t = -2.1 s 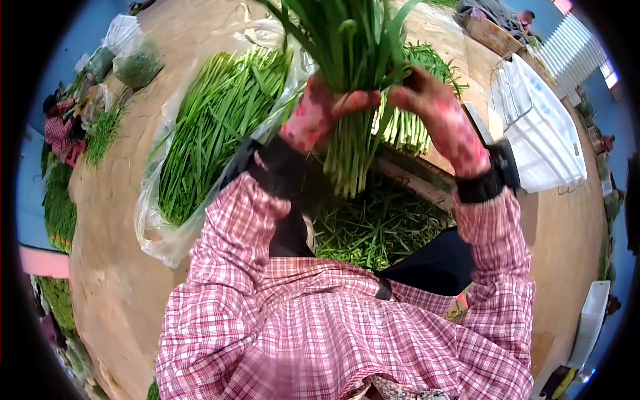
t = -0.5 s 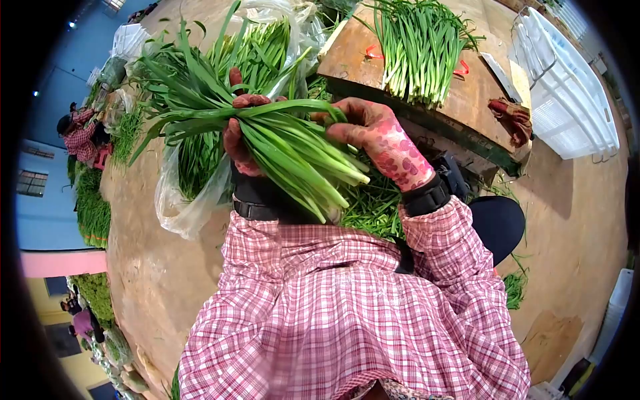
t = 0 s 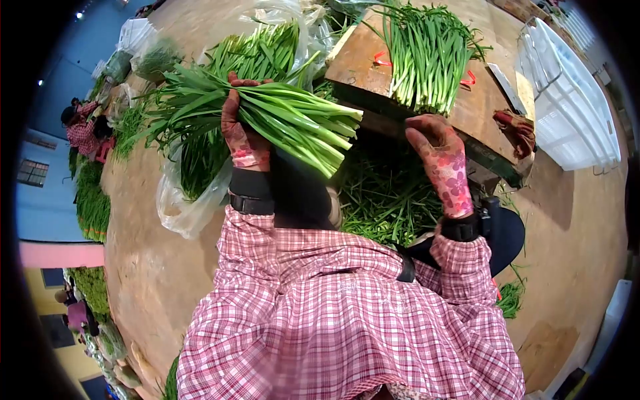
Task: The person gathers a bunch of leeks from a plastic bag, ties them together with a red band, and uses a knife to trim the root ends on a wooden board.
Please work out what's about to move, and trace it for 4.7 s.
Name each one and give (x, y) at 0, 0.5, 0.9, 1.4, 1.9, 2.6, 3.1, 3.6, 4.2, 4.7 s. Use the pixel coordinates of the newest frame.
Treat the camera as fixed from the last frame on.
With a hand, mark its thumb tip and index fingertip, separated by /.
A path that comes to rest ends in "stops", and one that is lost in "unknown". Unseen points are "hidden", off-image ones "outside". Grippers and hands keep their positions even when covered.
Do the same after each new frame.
bunch of green leeks: (262, 110) (258, 109) (270, 111) (261, 101) (274, 102) (286, 100) (263, 101) (277, 79) (264, 78) (265, 70)
left hand: (231, 94)/(236, 71) (220, 95)/(227, 82) (235, 94)/(244, 75) (235, 87)/(238, 69) (267, 88)/(257, 67) (254, 83)/(259, 66) (229, 87)/(241, 73) (277, 59)/(281, 57) (263, 57)/(268, 58) (256, 49)/(261, 49)
right hand: (408, 138)/(411, 122) (397, 135)/(400, 128) (378, 115)/(362, 105) (401, 133)/(401, 129) (349, 147)/(353, 138) (370, 114)/(360, 105) (409, 140)/(417, 129) (372, 127)/(368, 136) (402, 115)/(400, 126) (407, 119)/(402, 123)

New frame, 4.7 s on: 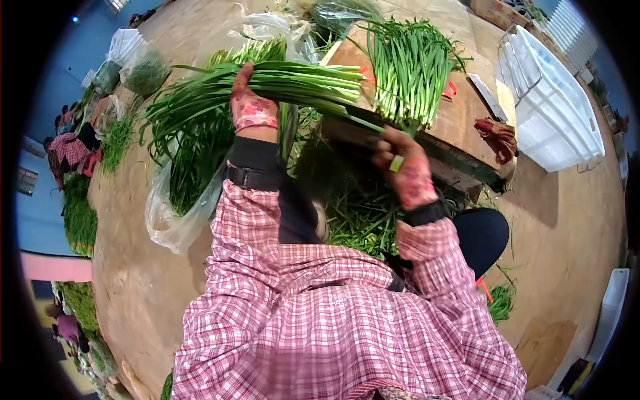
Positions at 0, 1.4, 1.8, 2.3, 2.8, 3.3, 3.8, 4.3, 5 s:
bunch of green leeks: (255, 86) (244, 94) (323, 37) (349, 84) (344, 88) (351, 84) (342, 91) (343, 88) (348, 86)
left hand: (247, 65)/(251, 64) (266, 76)/(266, 76) (308, 75)/(334, 43) (340, 123)/(321, 115) (353, 129)/(344, 114) (361, 122)/(369, 128) (352, 137)/(365, 137) (358, 154)/(367, 139) (377, 121)/(372, 132)
right hand: (391, 132)/(387, 135) (325, 143)/(347, 86) (338, 136)/(336, 127) (365, 139)/(359, 138) (355, 147)/(351, 152) (364, 136)/(357, 146) (359, 125)/(364, 119) (367, 141)/(371, 138) (360, 150)/(361, 143)

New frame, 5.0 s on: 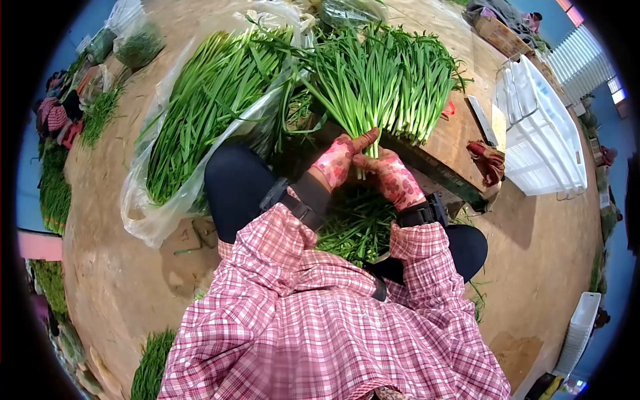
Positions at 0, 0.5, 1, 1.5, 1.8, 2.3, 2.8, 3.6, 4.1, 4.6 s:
bunch of green leeks: (355, 92) (372, 90) (369, 105) (358, 104) (361, 109) (362, 113) (368, 114) (358, 111) stops
left hand: (379, 132)/(371, 142) (357, 119)/(373, 133) (381, 149)/(392, 151) (371, 161)/(375, 150) (370, 163)/(375, 155) (366, 154)/(379, 155) (371, 156)/(384, 155) (376, 169)/(375, 165) (374, 172)/(372, 165) (380, 165)/(381, 163)
right hand: (358, 159)/(358, 152) (381, 152)/(361, 146) (392, 165)/(399, 176) (409, 28)/(406, 30) outside (398, 148)/(395, 151) (398, 172)/(399, 173) (389, 112)/(389, 108) (380, 10)/(384, 4) (407, 151)/(406, 163)

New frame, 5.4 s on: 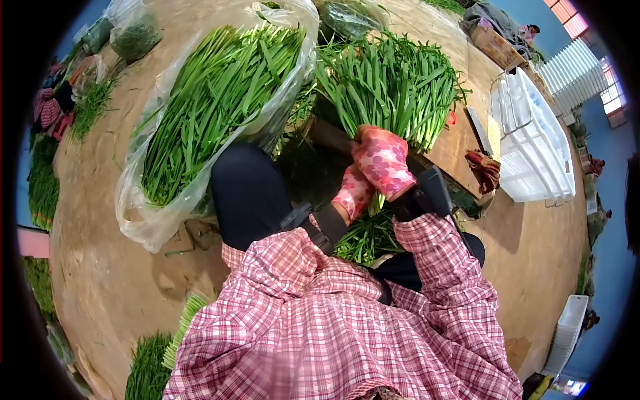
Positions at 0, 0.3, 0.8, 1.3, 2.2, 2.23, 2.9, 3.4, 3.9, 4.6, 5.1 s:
bunch of green leeks: (375, 105) (371, 116) (371, 124) (377, 129) (372, 121) (373, 119) (378, 121) (377, 123) (373, 122) (371, 119) (359, 106)
left hand: (376, 166)/(379, 158) (376, 159)/(395, 157) (384, 171)/(392, 172) (371, 173)/(395, 171) (384, 168)/(390, 172) (383, 168)/(390, 173) (387, 193)/(396, 178) (373, 173)/(392, 171) (365, 168)/(381, 170) (385, 174)/(390, 173) (374, 171)/(376, 171)
right hand: (351, 146)/(362, 138) (394, 131)/(394, 133) (391, 133)/(392, 139) (393, 165)/(396, 164) (391, 207)/(393, 200) (390, 219)/(392, 212) (405, 183)/(405, 178) (400, 182)/(403, 173) (386, 173)/(392, 168) (411, 207)/(417, 202) (403, 190)/(393, 195)

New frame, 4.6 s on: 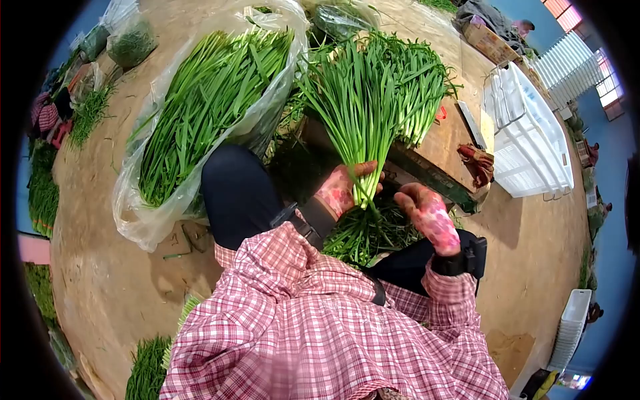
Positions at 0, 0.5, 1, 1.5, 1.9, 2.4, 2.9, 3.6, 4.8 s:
bunch of green leeks: (357, 115) (342, 101) (346, 89) (389, 6) (350, 36) (330, 85) (383, 58) (419, 85) (410, 87)
left hand: (373, 169)/(379, 168) (360, 165)/(363, 166) (367, 160)/(366, 145) (393, 55)/(386, 27) (368, 88)/(361, 70) (347, 121)/(361, 121) (390, 49)/(404, 52) (396, 56)/(377, 50) (422, 109)/(424, 109)
right hand: (399, 201)/(406, 196) (388, 182)/(379, 188) (372, 153)/(371, 147) (409, 23)/(401, 8) (365, 67)/(365, 64) (341, 143)/(362, 132) (386, 117)/(398, 108) (411, 100)/(410, 107) (431, 127)/(428, 132)

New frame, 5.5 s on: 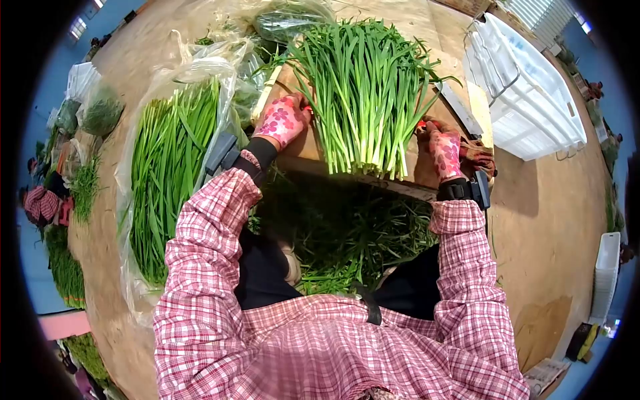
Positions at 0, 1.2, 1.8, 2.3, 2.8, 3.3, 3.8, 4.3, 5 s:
bunch of green leeks: (365, 95) (366, 92) (329, 92) (344, 88) (341, 85) (346, 85) (338, 80) (328, 86) (329, 84)
bunch of pale-stemmed leeks: (358, 112) (365, 106) (332, 100) (347, 97) (344, 93) (349, 93) (342, 89) (331, 94) (332, 93)
red band: (421, 126) (375, 94) (392, 100) (394, 101) (391, 106) (400, 113) (381, 116) (392, 108) (397, 104)
left hand: (308, 108)/(302, 104) (377, 100)/(373, 98) (393, 113)/(393, 111) (393, 98)/(393, 94) (396, 97)/(393, 94) (403, 118)/(402, 117) (400, 94)/(394, 95) (390, 111)/(393, 102) (395, 105)/(394, 103)
right hand: (427, 120)/(425, 120) (392, 82)/(388, 81) (399, 92)/(399, 91) (403, 107)/(403, 106) (402, 117)/(400, 110) (405, 120)/(402, 109) (399, 120)/(395, 115) (401, 107)/(406, 103) (402, 99)/(404, 103)

